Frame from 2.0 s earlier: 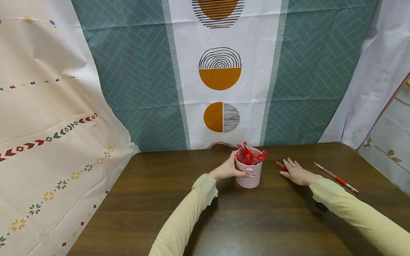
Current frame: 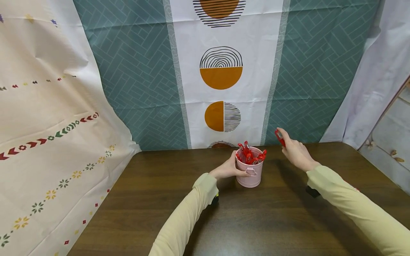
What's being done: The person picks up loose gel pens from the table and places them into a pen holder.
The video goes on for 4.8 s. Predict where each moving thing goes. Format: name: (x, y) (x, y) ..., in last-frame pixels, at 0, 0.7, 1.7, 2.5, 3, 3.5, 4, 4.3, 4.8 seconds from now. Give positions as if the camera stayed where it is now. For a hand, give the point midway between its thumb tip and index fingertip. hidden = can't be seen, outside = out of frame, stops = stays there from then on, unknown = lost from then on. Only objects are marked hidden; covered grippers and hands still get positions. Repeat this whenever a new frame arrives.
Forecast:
red gel pen: (283, 142) (282, 140) (271, 133) (262, 134) (256, 142) (254, 145) (252, 149) (250, 152) (244, 153)
right hand: (279, 139) (276, 130) (267, 122) (260, 121) (254, 130) (255, 135) (250, 138) (247, 140) (241, 150)

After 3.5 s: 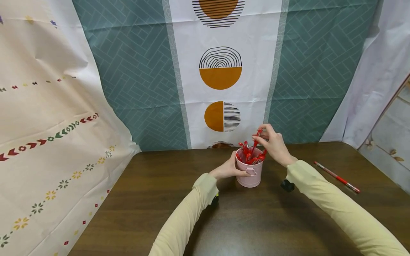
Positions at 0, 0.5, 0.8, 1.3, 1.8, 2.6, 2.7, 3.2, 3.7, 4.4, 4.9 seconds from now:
red gel pen: (254, 145) (252, 149) (249, 151) (244, 153) (242, 154) hidden hidden hidden hidden hidden hidden
right hand: (254, 135) (250, 138) (247, 140) (241, 149) (236, 151) (248, 142) (253, 139) (271, 137) (294, 140) (322, 164) (328, 171)

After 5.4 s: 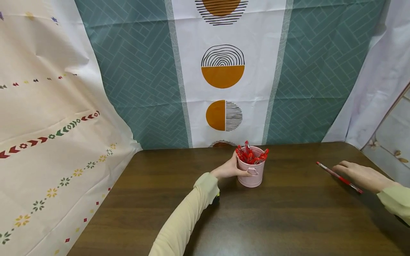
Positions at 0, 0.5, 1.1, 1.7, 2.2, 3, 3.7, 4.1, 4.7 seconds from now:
red gel pen: (339, 177) (338, 177) (339, 178) (334, 170) (324, 162) (313, 155) (306, 147) (301, 146) (294, 142)
right hand: (336, 174) (338, 179) (344, 184) (343, 174) (332, 165) (318, 151) (313, 140) (304, 135) (297, 131)

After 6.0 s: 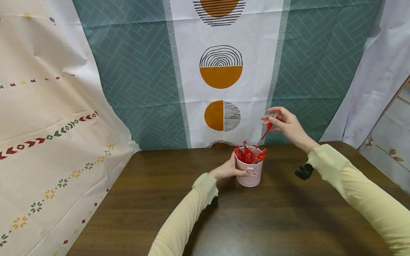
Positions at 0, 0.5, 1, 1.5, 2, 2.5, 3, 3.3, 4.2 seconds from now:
red gel pen: (267, 130) (262, 134) (257, 142) (253, 148) (249, 151) (247, 152) hidden hidden hidden
right hand: (266, 115) (257, 120) (252, 130) (248, 136) (246, 138) (244, 145) (245, 144) (245, 142) (257, 135)

